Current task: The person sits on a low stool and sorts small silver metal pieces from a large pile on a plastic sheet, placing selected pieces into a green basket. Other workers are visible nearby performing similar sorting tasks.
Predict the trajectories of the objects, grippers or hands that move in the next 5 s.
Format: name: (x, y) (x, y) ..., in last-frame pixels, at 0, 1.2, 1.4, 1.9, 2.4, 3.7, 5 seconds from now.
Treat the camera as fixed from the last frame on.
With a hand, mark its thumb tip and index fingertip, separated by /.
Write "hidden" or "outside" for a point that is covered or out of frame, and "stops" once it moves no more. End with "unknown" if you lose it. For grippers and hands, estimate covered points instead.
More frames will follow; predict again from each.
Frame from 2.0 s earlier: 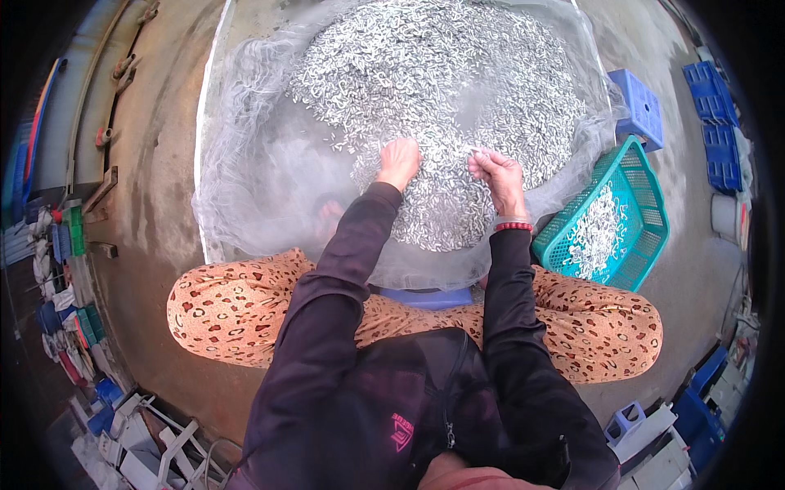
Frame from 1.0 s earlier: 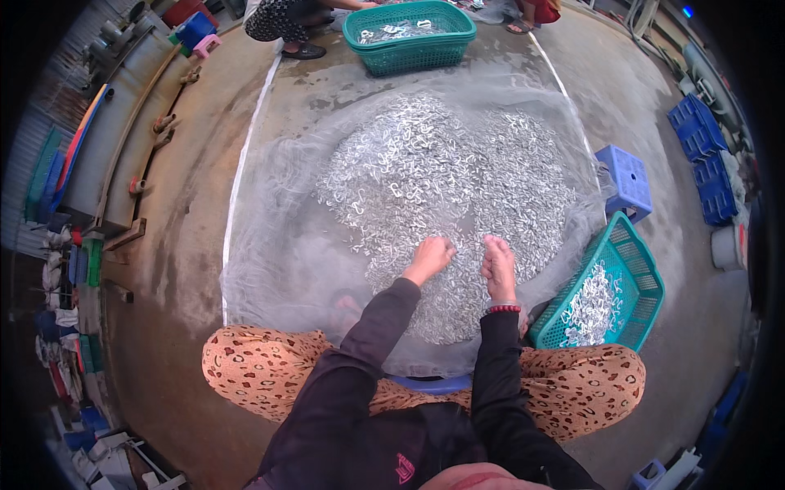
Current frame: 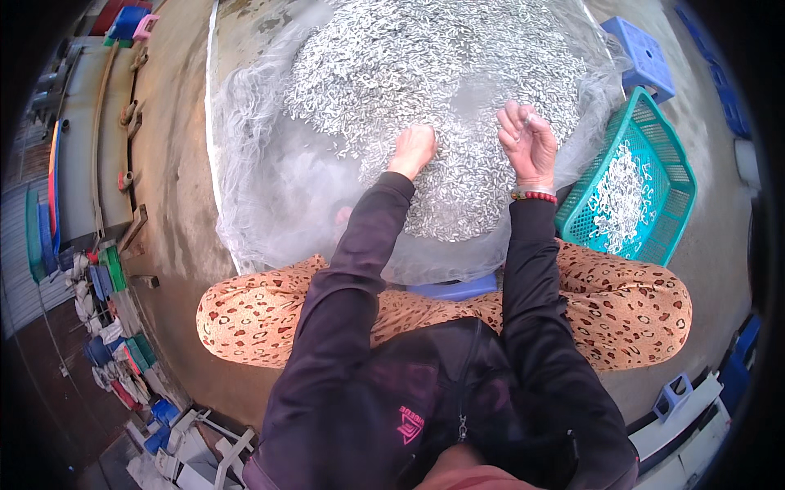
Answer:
bunch of silver metal hooks: hidden hidden hidden (433, 119) (445, 108) (467, 87) (439, 123)
bunch of silver metal hooks: hidden (493, 142) (505, 127) (474, 139) (476, 129) hidden hidden
left hand: (442, 144)/(431, 139) (418, 126)/(405, 124) (423, 132)/(407, 125) (428, 115)/(438, 114) (434, 109)/(431, 109) (463, 106)/(457, 100) (445, 102)/(451, 109)
right hand: (533, 115)/(526, 119) (495, 116)/(492, 124) (523, 106)/(514, 118) (470, 107)/(453, 112) (470, 110)/(459, 111) (481, 92)/(478, 85) (487, 106)/(486, 105)

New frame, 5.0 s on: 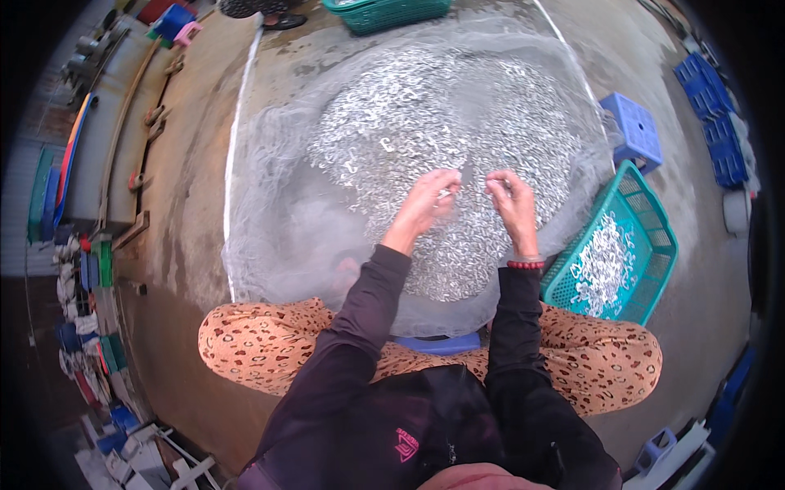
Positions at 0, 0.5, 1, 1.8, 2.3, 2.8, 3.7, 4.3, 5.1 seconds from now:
bunch of silver metal hooks: (445, 192) (468, 222) (629, 262) hidden hidden hidden hidden hidden hidden
bunch of silver metal hooks: hidden hidden hidden hidden hidden (437, 201) (420, 207) (444, 197) (429, 195)
left hand: (453, 174)/(457, 181) (478, 209)/(477, 202) (416, 132)/(416, 121) (435, 196)/(438, 192) (411, 193)/(409, 172) (433, 220)/(437, 210) (420, 219)/(428, 199) (435, 199)/(437, 196) (422, 191)/(422, 194)
right hand: (488, 180)/(488, 179) (481, 195)/(469, 194) (637, 250)/(633, 244) (432, 166)/(451, 136) (433, 207)/(427, 188) (466, 204)/(459, 193) (464, 228)/(458, 212) (456, 197)/(448, 187) (438, 194)/(439, 193)

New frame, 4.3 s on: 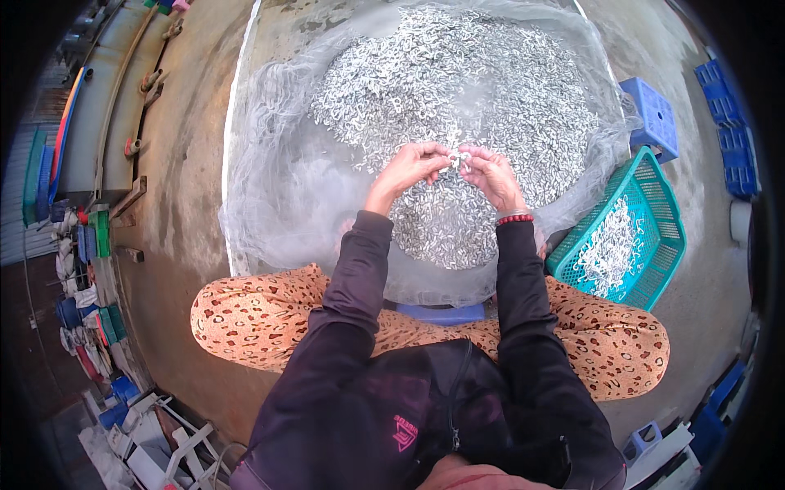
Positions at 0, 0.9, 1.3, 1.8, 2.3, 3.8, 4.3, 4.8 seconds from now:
bunch of silver metal hooks: (457, 159) (442, 156) (459, 153) (456, 145) (494, 126) (470, 144) (472, 160) (409, 147)
left hand: (448, 161)/(450, 158) (435, 152)/(435, 155) (451, 151)/(448, 154) (445, 141)/(450, 153) (484, 128)/(484, 133) (456, 148)/(449, 144) (459, 156)/(460, 154) (400, 131)/(410, 131)
right hand: (470, 160)/(462, 149) (452, 156)/(453, 154) (467, 153)/(465, 148) (461, 146)/(466, 141) (512, 129)/(512, 123) (477, 147)/(472, 137) (470, 172)/(473, 163) (472, 145)/(461, 143)

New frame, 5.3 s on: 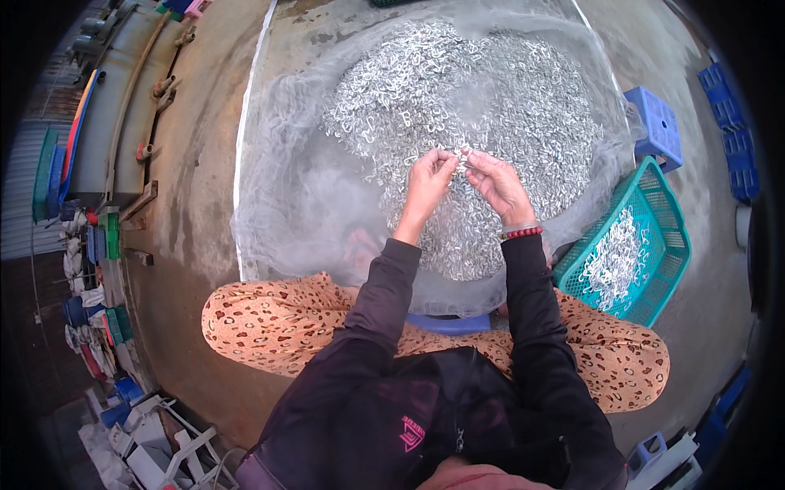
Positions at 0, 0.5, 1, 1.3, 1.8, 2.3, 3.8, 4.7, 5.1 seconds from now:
bunch of silver metal hooks: (461, 157) (459, 156) (399, 163) (558, 188) (543, 185) (529, 182) hidden hidden hidden
left hand: (454, 162)/(455, 162) (450, 160)/(445, 158) (391, 143)/(396, 144) (447, 172)/(444, 169) (444, 168)/(441, 156) (463, 167)/(455, 173) (434, 172)/(424, 169) (444, 174)/(446, 175) (435, 222)/(432, 210)
right hand: (474, 160)/(465, 154) (470, 162)/(470, 141) (551, 153)/(540, 148) (570, 160)/(567, 175) (487, 192)/(496, 192) (530, 175)/(535, 179) (455, 188)/(460, 186) (482, 183)/(486, 180) (505, 180)/(508, 178)

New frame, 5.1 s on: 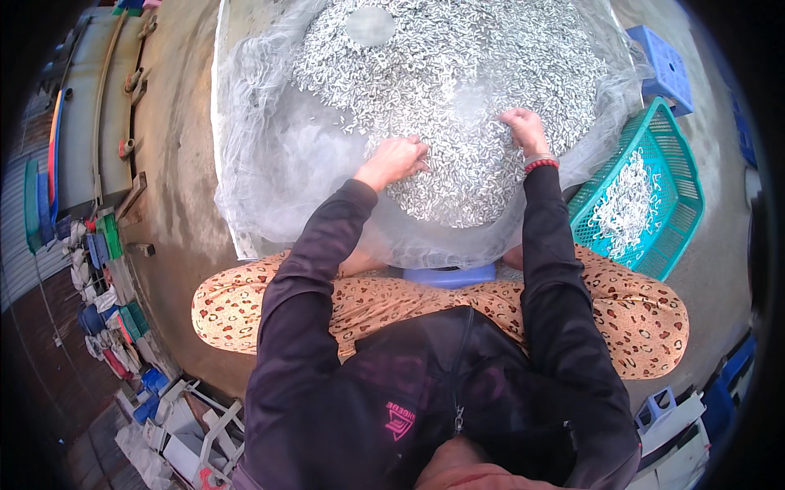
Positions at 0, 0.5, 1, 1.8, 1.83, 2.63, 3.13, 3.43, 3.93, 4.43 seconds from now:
bunch of silver metal hooks: hidden hidden (577, 125) (521, 116) (534, 120) hidden hidden hidden hidden hidden
bunch of silver metal hooks: hidden hidden hidden hidden hidden hidden (387, 99) (419, 92) (430, 65) (440, 78)
left hand: (426, 167)/(422, 154) (439, 107)/(435, 115) (452, 122)/(441, 117) (475, 72)/(470, 61) (466, 69)/(461, 59) (375, 112)/(367, 112) (377, 92)/(379, 88) (397, 75)/(395, 71) (416, 66)/(409, 63) (425, 79)/(419, 78)
right hand: (501, 117)/(504, 115) (490, 121)/(497, 126) (601, 128)/(595, 99) (537, 99)/(521, 83) (546, 102)/(533, 86) (509, 93)/(504, 91) (440, 110)/(449, 112) (431, 90)/(422, 86) (450, 62)/(449, 59) (461, 70)/(459, 64)

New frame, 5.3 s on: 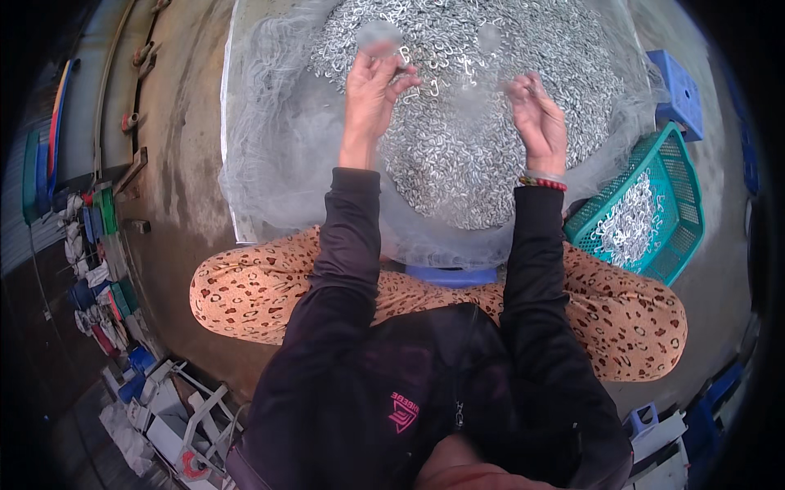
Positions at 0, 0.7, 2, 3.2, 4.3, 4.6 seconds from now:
bunch of silver metal hooks: (402, 58) hidden (475, 96) (459, 85) (450, 78) (400, 93)
silver metal hook: hidden hidden hidden hidden (470, 80) (529, 105)
left hand: (389, 58)/(396, 56) (414, 97)/(405, 102) (472, 113)/(463, 101) (457, 84)/(450, 68) (446, 70)/(452, 77) (396, 65)/(410, 65)
right hand: (539, 86)/(531, 79) (466, 96)/(478, 97) (491, 95)/(488, 99) (468, 88)/(465, 84) (477, 84)/(477, 83) (546, 81)/(535, 80)

